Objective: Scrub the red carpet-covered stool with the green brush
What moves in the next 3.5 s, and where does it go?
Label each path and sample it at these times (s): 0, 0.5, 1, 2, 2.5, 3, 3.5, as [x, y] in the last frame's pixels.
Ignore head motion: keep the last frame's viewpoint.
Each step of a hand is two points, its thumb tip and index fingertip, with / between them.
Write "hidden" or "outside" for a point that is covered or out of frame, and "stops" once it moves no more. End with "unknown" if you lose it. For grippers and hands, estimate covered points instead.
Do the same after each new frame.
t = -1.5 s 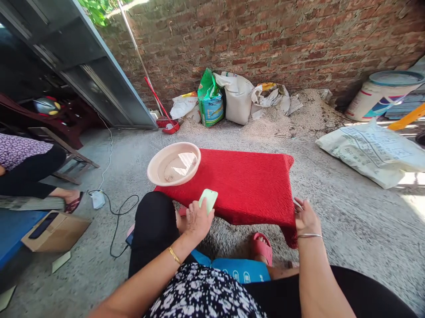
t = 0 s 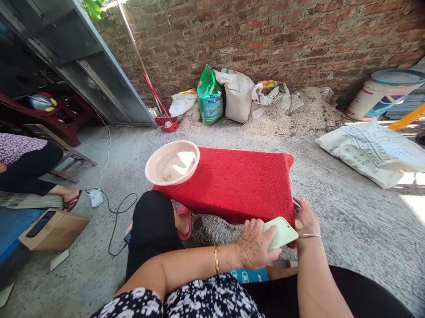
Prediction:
light green scrub brush: [280, 233] [194, 187] [264, 208] [245, 191] [221, 180] [244, 187] [221, 176]
left hand: [280, 250]/[274, 227] [199, 193]/[190, 185] [269, 224]/[261, 205] [251, 203]/[242, 190] [226, 189]/[219, 180] [249, 199]/[241, 187] [226, 184]/[218, 177]

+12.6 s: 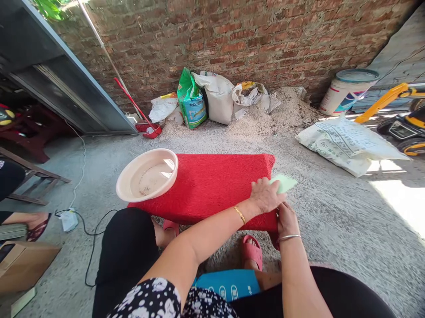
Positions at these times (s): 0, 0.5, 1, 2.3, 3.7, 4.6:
light green scrub brush: [282, 184] [191, 176] [221, 208] [186, 253] [235, 246] [203, 211]
left hand: [284, 193]/[275, 184] [198, 182]/[190, 176] [219, 208]/[226, 208] [180, 257]/[190, 246] [152, 211]/[154, 210] [187, 203]/[189, 192]

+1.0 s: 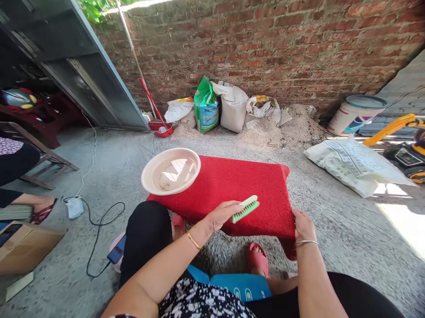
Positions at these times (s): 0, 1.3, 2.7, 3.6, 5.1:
light green scrub brush: [245, 208] [208, 248] [254, 248] [223, 211] [222, 187]
left hand: [244, 208]/[247, 210] [202, 251]/[210, 243] [171, 205]/[172, 205] [205, 201]/[207, 192] [216, 200]/[215, 190]

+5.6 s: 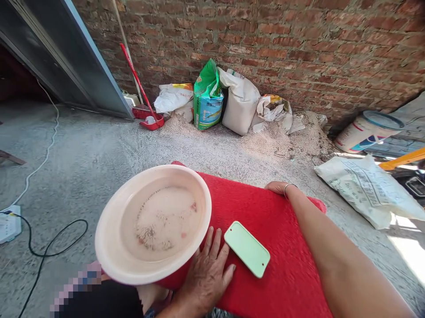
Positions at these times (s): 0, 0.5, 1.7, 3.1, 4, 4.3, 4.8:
light green scrub brush: [247, 248] [247, 248] [247, 248] [323, 289] outside outside outside

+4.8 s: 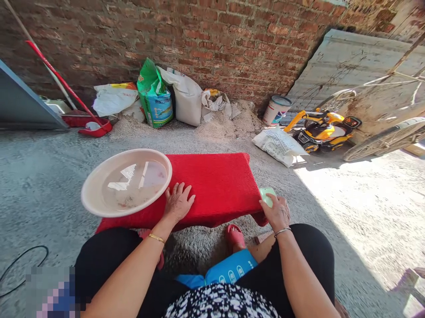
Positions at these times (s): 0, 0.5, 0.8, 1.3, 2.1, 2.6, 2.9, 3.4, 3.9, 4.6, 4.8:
light green scrub brush: [268, 196] [242, 192] [263, 191] [245, 189] [236, 186] [240, 183] [234, 186] [229, 184] [244, 183] [234, 180] [259, 182]
left hand: [192, 196]/[190, 187] [192, 195]/[190, 186] [192, 195]/[190, 186] [192, 195]/[190, 187] [192, 195]/[190, 187] [192, 195]/[189, 187] [192, 195]/[190, 187] [192, 195]/[190, 187] [191, 196]/[190, 188] [187, 203]/[186, 193] [187, 204]/[186, 193]
right hand: [260, 200]/[264, 195] [238, 199]/[239, 192] [256, 195]/[260, 190] [241, 195]/[242, 189] [234, 194]/[234, 187] [237, 191]/[239, 185] [234, 193]/[235, 186] [228, 194]/[229, 186] [241, 191]/[244, 185] [235, 188]/[237, 182] [251, 186]/[256, 183]

